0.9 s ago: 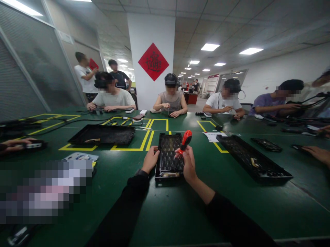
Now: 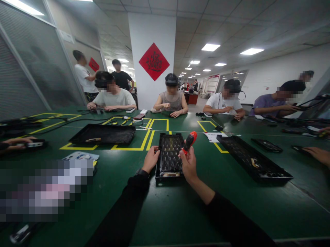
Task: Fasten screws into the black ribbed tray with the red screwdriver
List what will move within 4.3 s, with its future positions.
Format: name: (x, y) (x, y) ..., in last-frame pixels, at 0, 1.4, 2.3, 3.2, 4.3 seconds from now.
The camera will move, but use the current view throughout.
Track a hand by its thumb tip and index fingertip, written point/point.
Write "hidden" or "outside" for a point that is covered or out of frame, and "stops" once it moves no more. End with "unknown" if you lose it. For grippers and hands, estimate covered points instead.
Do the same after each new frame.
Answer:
left hand: (159, 150)/(159, 148) (159, 151)/(159, 148) (175, 169)/(176, 167) (179, 167)/(176, 165) (161, 149)/(161, 148)

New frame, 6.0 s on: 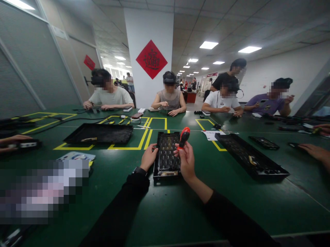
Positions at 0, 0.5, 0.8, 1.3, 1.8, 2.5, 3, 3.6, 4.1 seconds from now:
left hand: (157, 148)/(157, 145) (157, 148)/(157, 145) (157, 148)/(157, 145) (157, 148)/(157, 145) (157, 148)/(157, 145) (157, 148)/(157, 145) (157, 149)/(157, 145) (171, 154)/(171, 163) (172, 162)/(172, 162)

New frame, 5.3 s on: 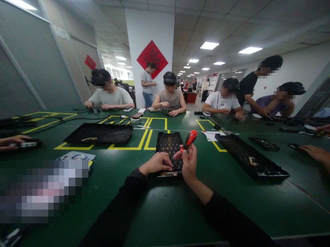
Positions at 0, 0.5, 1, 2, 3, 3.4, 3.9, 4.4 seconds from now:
left hand: (172, 171)/(173, 167) (173, 170)/(174, 166) (159, 147)/(157, 144) (157, 148)/(157, 145) (157, 148)/(157, 145) (159, 148)/(159, 144) (172, 172)/(174, 167) (173, 172)/(173, 168)
right hand: (185, 151)/(188, 143) (183, 152)/(184, 142) (180, 150)/(185, 140) (184, 150)/(184, 141) (181, 151)/(181, 143) (182, 151)/(182, 146) (182, 150)/(185, 141) (181, 151)/(184, 143)

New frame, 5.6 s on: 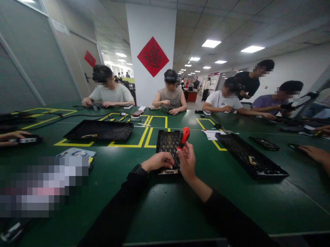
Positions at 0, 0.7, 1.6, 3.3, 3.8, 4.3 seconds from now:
red and black screwdriver: (184, 139) (186, 138) (187, 137) (187, 138) (189, 140) (191, 141)
left hand: (173, 168)/(174, 166) (173, 169)/(174, 166) (173, 168)/(174, 165) (159, 145)/(160, 144) (158, 147)/(158, 144) (158, 147)/(158, 144)

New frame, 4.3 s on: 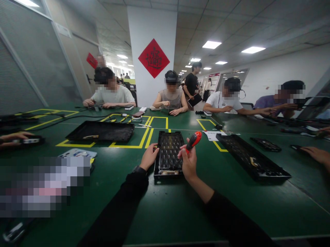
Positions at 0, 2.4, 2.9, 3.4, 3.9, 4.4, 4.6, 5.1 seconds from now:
red and black screwdriver: (192, 142) hidden (196, 143) (200, 145) (188, 149) (180, 151) (180, 151) (186, 150)
left hand: (158, 148)/(158, 145) (175, 155)/(174, 164) (174, 154)/(175, 166) (172, 151)/(174, 162) (159, 148)/(160, 148) (158, 149)/(160, 149) (158, 149)/(160, 149) (163, 152)/(164, 148)

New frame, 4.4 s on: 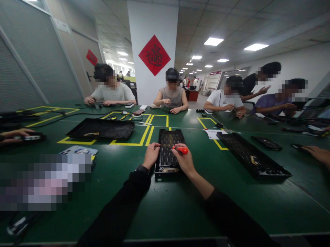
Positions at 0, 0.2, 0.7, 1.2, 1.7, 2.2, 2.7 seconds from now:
red and black screwdriver: (181, 149) (180, 149) (186, 147) (189, 148) (188, 148) (186, 148) (173, 161)
left hand: (158, 147)/(160, 146) (158, 147)/(160, 146) (164, 150)/(165, 146) (165, 150)/(166, 147) (164, 148)/(166, 148) stops
right hand: (175, 150)/(176, 146) (175, 151)/(175, 147) (181, 146)/(181, 145) (185, 146)/(183, 145) (183, 146)/(182, 145) (182, 147)/(181, 145) (169, 160)/(168, 155)

